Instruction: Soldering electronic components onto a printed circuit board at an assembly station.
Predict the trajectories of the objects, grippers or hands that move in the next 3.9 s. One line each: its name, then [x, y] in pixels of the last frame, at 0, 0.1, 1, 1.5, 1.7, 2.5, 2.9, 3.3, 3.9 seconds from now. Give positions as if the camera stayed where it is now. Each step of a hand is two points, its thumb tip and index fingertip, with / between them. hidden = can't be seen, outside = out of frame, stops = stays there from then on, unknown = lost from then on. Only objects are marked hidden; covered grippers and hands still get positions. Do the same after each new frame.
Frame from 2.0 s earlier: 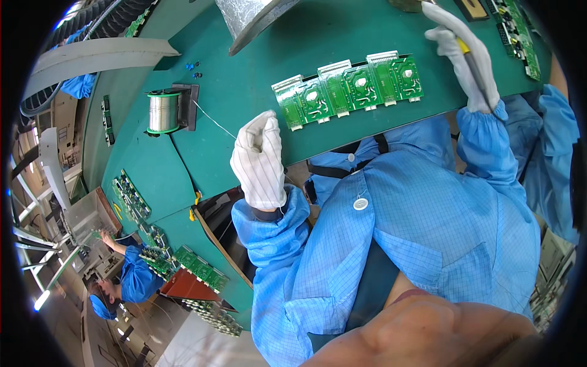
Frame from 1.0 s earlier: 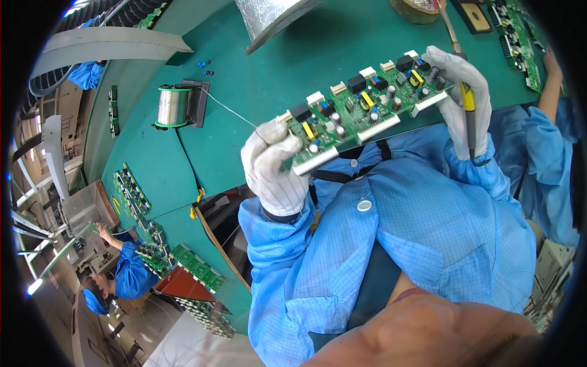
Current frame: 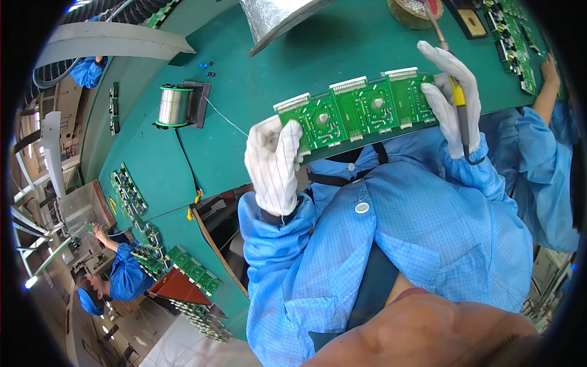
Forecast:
yellow-and-black soldering iron: [458, 93] [446, 89] [428, 121] [425, 126] [424, 127] [464, 107] [447, 103] [460, 108] [438, 119]
green three-section circuit board: [360, 111] [359, 105] [357, 104] [356, 103] [356, 102] [360, 99] [353, 103] [356, 96] [354, 103]
thin silver solder wire: [234, 126] [235, 128] [263, 120] stops
left hand: [293, 124]/[282, 123] [296, 117]/[283, 118] [369, 132]/[338, 66] [372, 125]/[338, 67] [368, 121]/[341, 68] [349, 116]/[315, 68] [278, 114]/[271, 104] [288, 128]/[286, 121] [320, 137]/[305, 123]
right hand: [426, 86]/[437, 57] [418, 80]/[425, 51] [398, 104]/[386, 95] [396, 110]/[386, 102] [398, 115]/[386, 106] [435, 83]/[426, 66] [422, 87]/[418, 65] [435, 92]/[438, 67] [411, 105]/[405, 88]

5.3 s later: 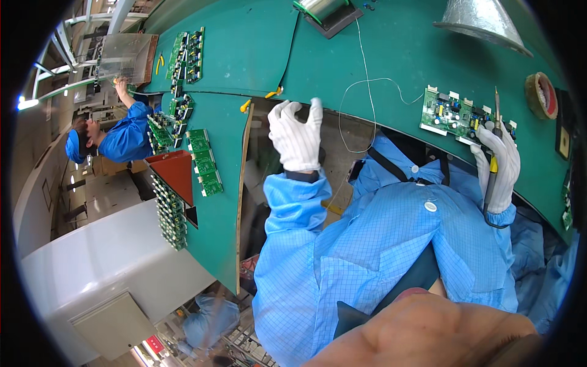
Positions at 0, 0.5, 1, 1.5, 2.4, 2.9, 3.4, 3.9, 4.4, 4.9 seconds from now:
black tweezers: hidden hidden [294, 108] [408, 81] [438, 116] [445, 122] stops
left hand: [316, 101]/[300, 104] [324, 87]/[303, 79] [283, 115]/[282, 118] [407, 76]/[398, 63] [458, 131]/[456, 114] [462, 133]/[461, 116] [460, 133]/[461, 119] [461, 132]/[460, 118] stops

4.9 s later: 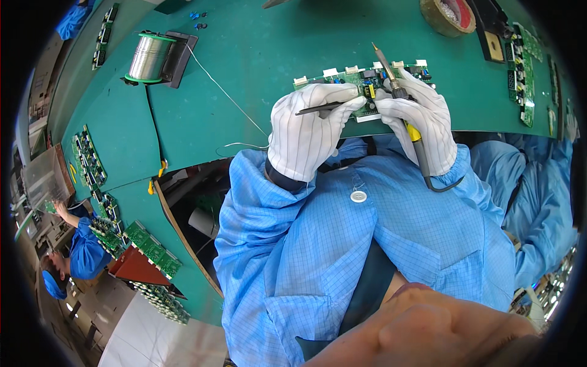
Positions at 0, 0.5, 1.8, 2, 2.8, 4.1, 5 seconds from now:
yellow-and-black soldering iron: [413, 132] [415, 135] [418, 131] [420, 136] [425, 136] [463, 100] [459, 125]
green three-section circuit board: [366, 89] [365, 87] [364, 90] [366, 92] [370, 95] [377, 80] [379, 81]
black tweezers: [328, 107] [334, 109] [316, 107] [317, 109] [283, 46] stops
thin silver solder wire: [247, 115] [247, 115] [247, 115] [247, 115] [247, 115] [210, 115] [204, 102]
left hand: [355, 102]/[347, 90] [363, 104]/[354, 93] [344, 96]/[335, 84] [346, 97]/[336, 83] [386, 165]/[382, 159] [275, 117]/[267, 99] [250, 114]/[242, 110]
right hand: [387, 121]/[381, 101] [392, 119]/[382, 103] [394, 117]/[386, 103] [395, 120]/[388, 106] [407, 134]/[397, 123] [437, 91]/[435, 64] [440, 110]/[433, 76]

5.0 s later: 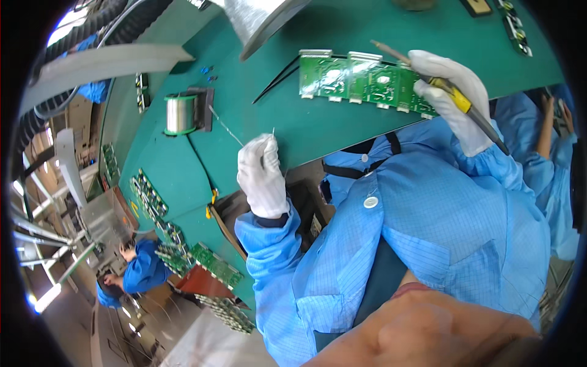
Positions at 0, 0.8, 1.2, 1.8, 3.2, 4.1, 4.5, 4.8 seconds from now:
yellow-and-black soldering iron: [459, 100] [447, 104] [458, 99] [435, 100] [423, 86] [416, 101] [411, 103] [411, 110]
green three-section circuit board: [371, 82] [370, 81] [370, 81] [364, 75] [145, 173] [148, 175] [151, 180] [151, 180]
green three-section circuit board: [142, 90] [142, 90] [142, 90] [142, 90] [142, 90] [142, 90] [143, 74] [144, 66]
thin silver solder wire: [235, 137] [262, 104] [256, 102] [283, 134] stops
left hand: [275, 138]/[269, 136] [349, 85]/[352, 70] [336, 83]/[337, 72] [363, 126]/[363, 112] [161, 174]/[159, 181] [165, 158]/[161, 167] [159, 81]/[153, 87] [161, 76]/[157, 84]
right hand: [432, 92]/[419, 59] [410, 96]/[404, 80] [420, 86]/[410, 71] [406, 110]/[405, 70] [402, 79]/[387, 65] [393, 89]/[381, 80] [389, 96]/[380, 87] [387, 99]/[376, 90]

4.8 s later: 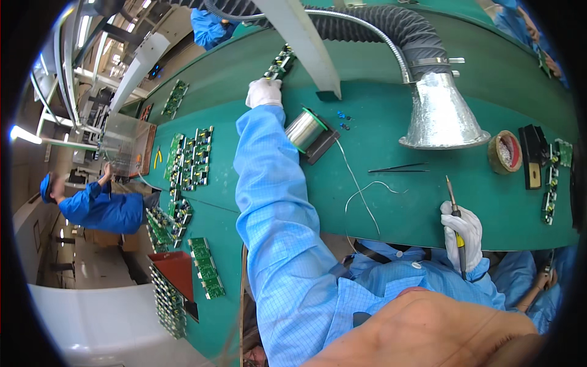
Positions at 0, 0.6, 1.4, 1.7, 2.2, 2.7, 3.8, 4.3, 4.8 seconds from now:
yellow-and-black soldering iron: [460, 239] [460, 244] [486, 246] [452, 240] [471, 224] [516, 218] [477, 211] [467, 231] [459, 236]
green three-section circuit board: [281, 63] [269, 140] [470, 223] [454, 212] [451, 199] [452, 201] [457, 188] stops
thin silver solder wire: [365, 202] [365, 202] [365, 202] [345, 179] [363, 187] [358, 189] [365, 185] [362, 178] [362, 179]
left hand: [278, 82]/[268, 84] [229, 195]/[231, 185] [405, 196]/[394, 180] [384, 195]/[381, 193] [402, 193]/[403, 189] [396, 195]/[394, 191] [410, 194]/[406, 190] [409, 189]/[406, 179] [408, 191]/[404, 180]
right hand: [448, 226]/[447, 217] [442, 232]/[446, 220] [481, 238]/[482, 219] [440, 238]/[441, 212] [452, 224]/[460, 198] [510, 202]/[515, 178] [462, 194]/[454, 181] [447, 212]/[443, 205] [442, 220]/[437, 212]

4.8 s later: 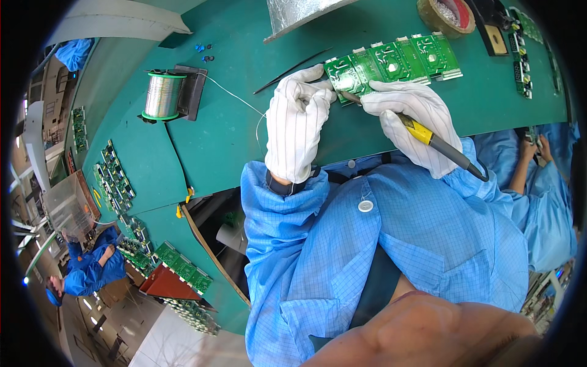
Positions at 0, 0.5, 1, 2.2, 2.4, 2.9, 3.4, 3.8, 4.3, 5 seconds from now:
yellow-and-black soldering iron: [419, 132] [446, 101] [487, 99] [465, 122] [492, 102] [445, 110] [436, 106] [453, 122] [492, 110] [447, 90]
green three-section circuit board: [392, 67] [390, 68] [388, 69] [354, 89] [355, 90] [347, 88] [345, 84] [347, 82] stops
thin silver solder wire: [252, 106] [251, 104] [248, 105] [229, 106] stops
left hand: [322, 92]/[315, 80] [321, 94]/[317, 89] [313, 96]/[319, 98] [278, 110]/[282, 116] [277, 114]/[279, 122] [280, 112]/[279, 117] [282, 111]/[278, 115] [281, 111]/[279, 114] [279, 111]/[277, 111] [279, 109]/[275, 109]
right hand: [385, 115]/[374, 106] [420, 79]/[403, 61] [482, 71]/[456, 50] [465, 111]/[430, 70] [487, 83]/[462, 44] [425, 86]/[393, 65] [404, 81]/[380, 72] [424, 100]/[401, 93] [481, 77]/[461, 55] [422, 73]/[416, 58]

